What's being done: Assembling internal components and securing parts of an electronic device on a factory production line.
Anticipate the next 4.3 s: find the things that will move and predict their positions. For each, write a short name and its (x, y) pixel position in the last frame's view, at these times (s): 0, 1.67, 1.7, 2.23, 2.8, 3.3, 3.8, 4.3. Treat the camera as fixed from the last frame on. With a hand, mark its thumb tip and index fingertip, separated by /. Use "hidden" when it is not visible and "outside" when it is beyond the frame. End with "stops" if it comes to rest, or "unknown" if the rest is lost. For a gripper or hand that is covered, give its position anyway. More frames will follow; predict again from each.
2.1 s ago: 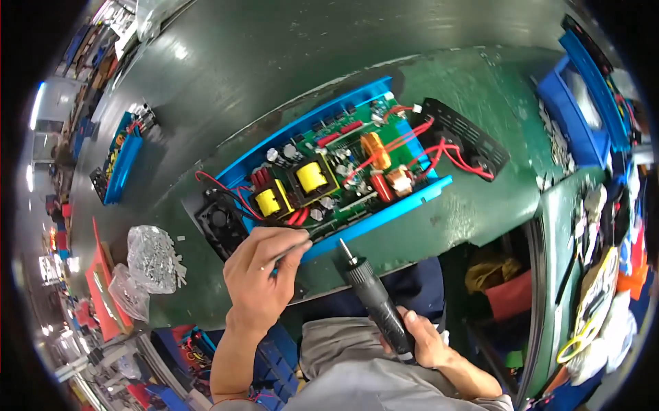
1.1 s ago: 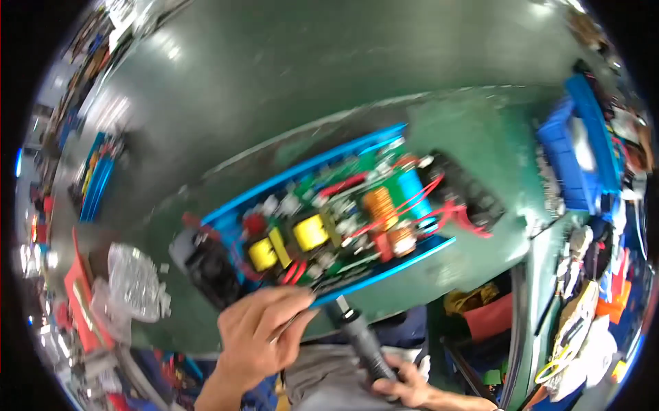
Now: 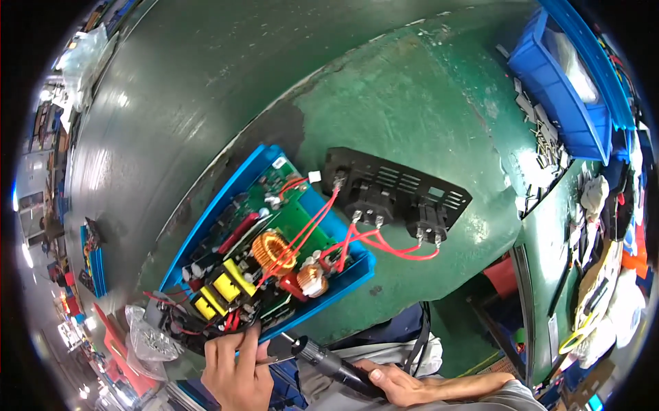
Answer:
black electric screwdriver: (335, 368) (489, 157) stops
metal tweezers: (268, 361) hidden hidden hidden hidden hidden (209, 358) hidden
blue inverter chassis with circuit board: (263, 262) (249, 271) (247, 270) (253, 261) (260, 260) (259, 261) (244, 271) (248, 267)
black end panel with fans: (180, 324) (180, 312) (184, 310) (169, 294) (192, 323) (192, 312) (179, 319) (158, 321)
left hand: (262, 346)/(252, 331) (203, 321)/(147, 289) (200, 316)/(150, 288) (190, 298)/(154, 281) (232, 353)/(221, 350) (251, 353)/(233, 352) (210, 334)/(180, 324) (191, 314)/(156, 300)
right hand: (363, 375)/(344, 370) (281, 323)/(257, 316) (280, 322)/(258, 317) (286, 251)/(269, 230) (325, 171)/(303, 158) (343, 160)/(317, 153) (312, 328)/(278, 324) (271, 328)/(269, 321)

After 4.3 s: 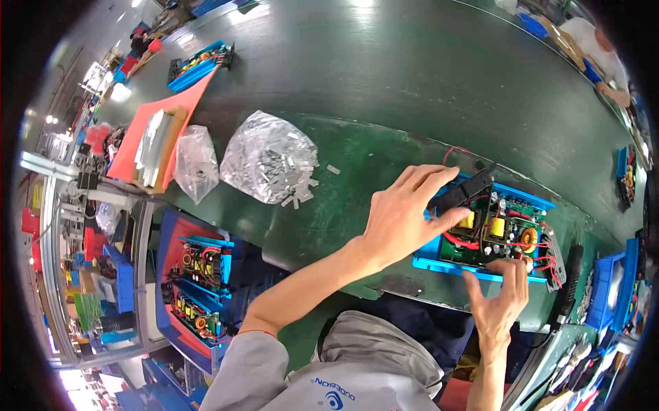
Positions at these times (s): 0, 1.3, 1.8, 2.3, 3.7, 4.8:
black electric screwdriver: (569, 279) (571, 278) (552, 324) (428, 325) (426, 341) (442, 346)
black end panel with fans: (462, 191) (467, 204) stops
left hand: (454, 213)/(450, 176) (299, 159)/(300, 153) (443, 255)/(450, 245) (464, 252)/(473, 249) (454, 263)/(460, 257) (435, 227)/(426, 179)
right hand: (463, 272)/(490, 266) (558, 287)/(570, 281) (536, 338)/(544, 333) (406, 357)/(426, 338) (449, 349)/(396, 357) (459, 358)/(424, 350)

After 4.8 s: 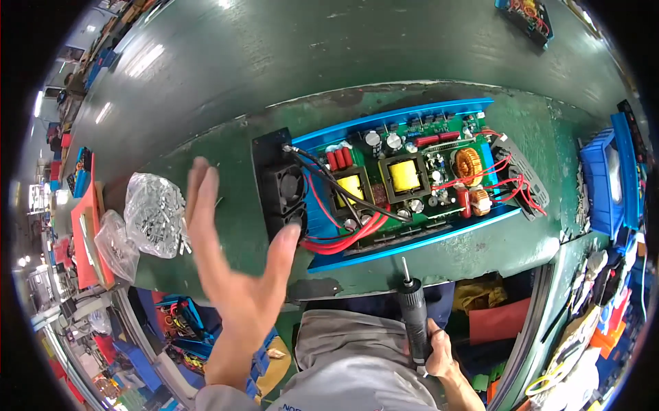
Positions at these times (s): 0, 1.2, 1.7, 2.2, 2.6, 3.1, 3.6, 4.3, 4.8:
black electric screwdriver: (415, 321) (402, 312) (379, 313) (367, 314) (364, 313) (365, 321) (368, 329) (539, 266) (541, 223)
left hand: (293, 229)/(238, 182) (174, 218)/(171, 212) (316, 253)/(319, 249) (335, 229)/(336, 227) (326, 224)/(326, 219) (329, 239)/(324, 234) (323, 276)/(329, 251) (320, 241)/(327, 221) (383, 125)/(359, 127)
right hand: (437, 332)/(401, 326) (423, 333)/(400, 321) (400, 337)/(390, 316) (394, 336)/(378, 313) (394, 331)/(371, 314) (394, 326)/(355, 339) (400, 339)/(354, 335) (515, 292)/(517, 279) (519, 261)/(547, 232)

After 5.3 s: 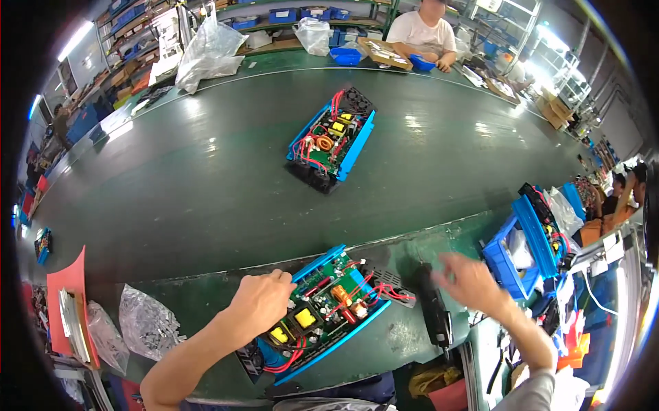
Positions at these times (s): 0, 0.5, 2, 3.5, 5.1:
blue inverter chassis with circuit board: (317, 311) (319, 318) (302, 307) (344, 327) (327, 319)
black end panel with fans: (250, 358) (250, 358) (255, 361) (424, 321) (401, 297)
blue inverter chassis with circuit board: (332, 139) (321, 142) (441, 231) (436, 231) (436, 231)
left hand: (288, 289)/(278, 289) (291, 295)/(284, 294) (273, 282)/(265, 283) (314, 369)/(286, 361) (213, 345)/(203, 335)
right hand: (429, 281)/(438, 262) (334, 146)/(336, 159) (480, 238)/(479, 222) (424, 331)/(434, 298) (238, 338)/(224, 330)

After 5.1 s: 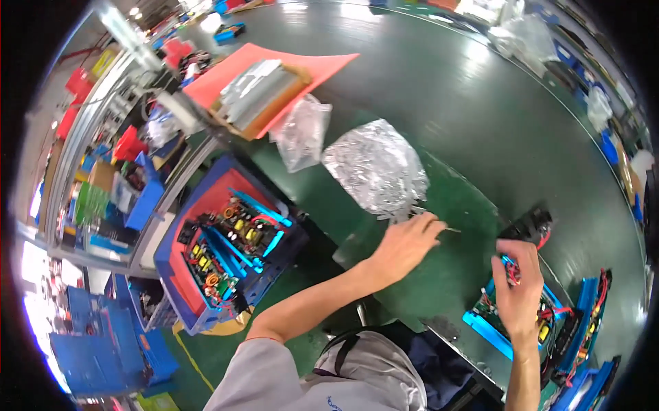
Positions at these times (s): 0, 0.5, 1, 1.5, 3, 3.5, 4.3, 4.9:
black electric screwdriver: (544, 371) (544, 371) (544, 371) (544, 371) (544, 371) (544, 371) (476, 399) (463, 375)
metal tweezers: (438, 223) (445, 218) (452, 213) (459, 208) (500, 322) (499, 329) (508, 307) (510, 301)
left hand: (429, 242)/(435, 227) (444, 233)/(441, 218) (434, 228)/(436, 215) (446, 214)/(447, 206) (503, 325)/(503, 312) (503, 337)/(502, 326) (512, 318)/(520, 313) (513, 315)/(519, 307)
right hand: (498, 262)/(502, 247) (408, 187)/(406, 172) (448, 207)/(441, 191) (476, 410)/(489, 363) (501, 357)/(522, 338) (496, 365)/(526, 343) (446, 410)/(455, 403) (453, 397)/(448, 383)

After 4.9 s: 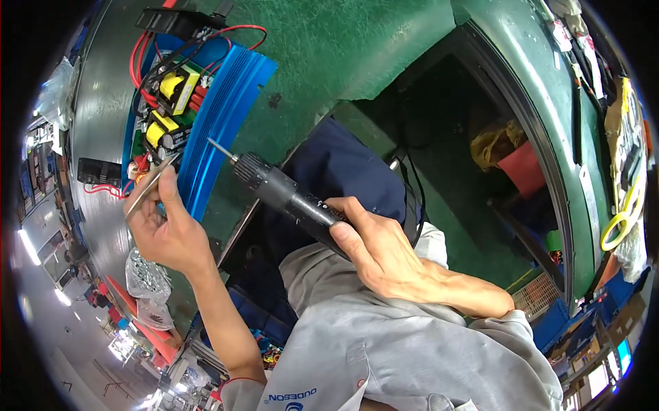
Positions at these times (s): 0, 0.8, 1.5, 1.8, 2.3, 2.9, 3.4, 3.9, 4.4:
black electric screwdriver: (295, 202) (337, 207) (341, 205) (343, 205) (343, 204) (419, 148) (418, 132) (310, 206) (289, 218)
metal tweezers: (150, 186) (211, 199) (212, 202) (240, 194) (265, 206) (213, 232) (191, 244) hidden hidden
left hand: (161, 172)/(147, 172) (194, 182)/(168, 182) (191, 182)/(160, 176) (198, 200)/(176, 173) (210, 185)/(198, 146) (167, 249)/(159, 246) (152, 239)/(145, 236) (126, 215)/(126, 195) (163, 189)/(160, 178)
right hand: (335, 226)/(328, 209) (376, 208)/(358, 227) (361, 257)/(356, 230) (359, 259)/(360, 233) (378, 197)/(352, 230) (442, 177)/(416, 181) (435, 160)/(412, 146) (332, 247)/(336, 216) (333, 233)/(323, 213)

